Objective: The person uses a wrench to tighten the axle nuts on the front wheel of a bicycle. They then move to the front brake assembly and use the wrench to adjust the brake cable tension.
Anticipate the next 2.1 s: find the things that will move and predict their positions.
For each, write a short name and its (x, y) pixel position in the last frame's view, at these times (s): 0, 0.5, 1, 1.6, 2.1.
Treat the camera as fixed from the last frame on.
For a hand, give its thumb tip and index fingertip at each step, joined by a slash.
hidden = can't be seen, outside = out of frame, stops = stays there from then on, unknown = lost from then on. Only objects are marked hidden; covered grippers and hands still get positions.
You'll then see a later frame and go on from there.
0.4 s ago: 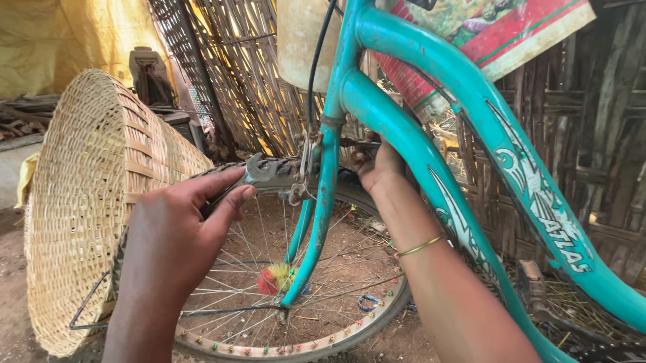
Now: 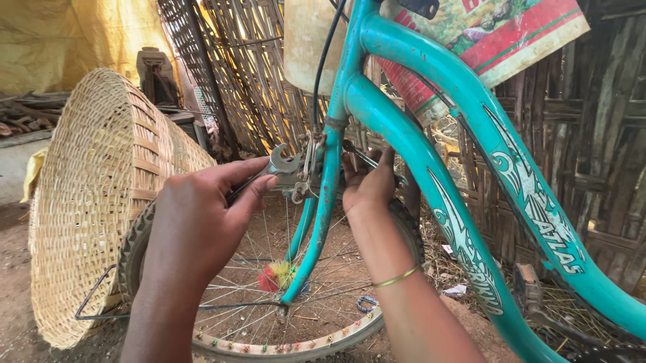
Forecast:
silver open-ended wrench: (262, 172) (249, 175) (251, 166) (239, 184) (263, 207)
long dark steel wrench: (370, 162) (380, 193) (353, 113) (300, 187) (349, 183)
left hand: (268, 181)/(258, 160) (256, 181)/(246, 158) (271, 161)/(282, 167) (268, 198)/(269, 195) (262, 212)/(260, 208)
right hand: (395, 146)/(376, 153) (384, 165)/(351, 186) (372, 42)/(337, 83) (319, 170)/(309, 175) (353, 191)/(367, 192)

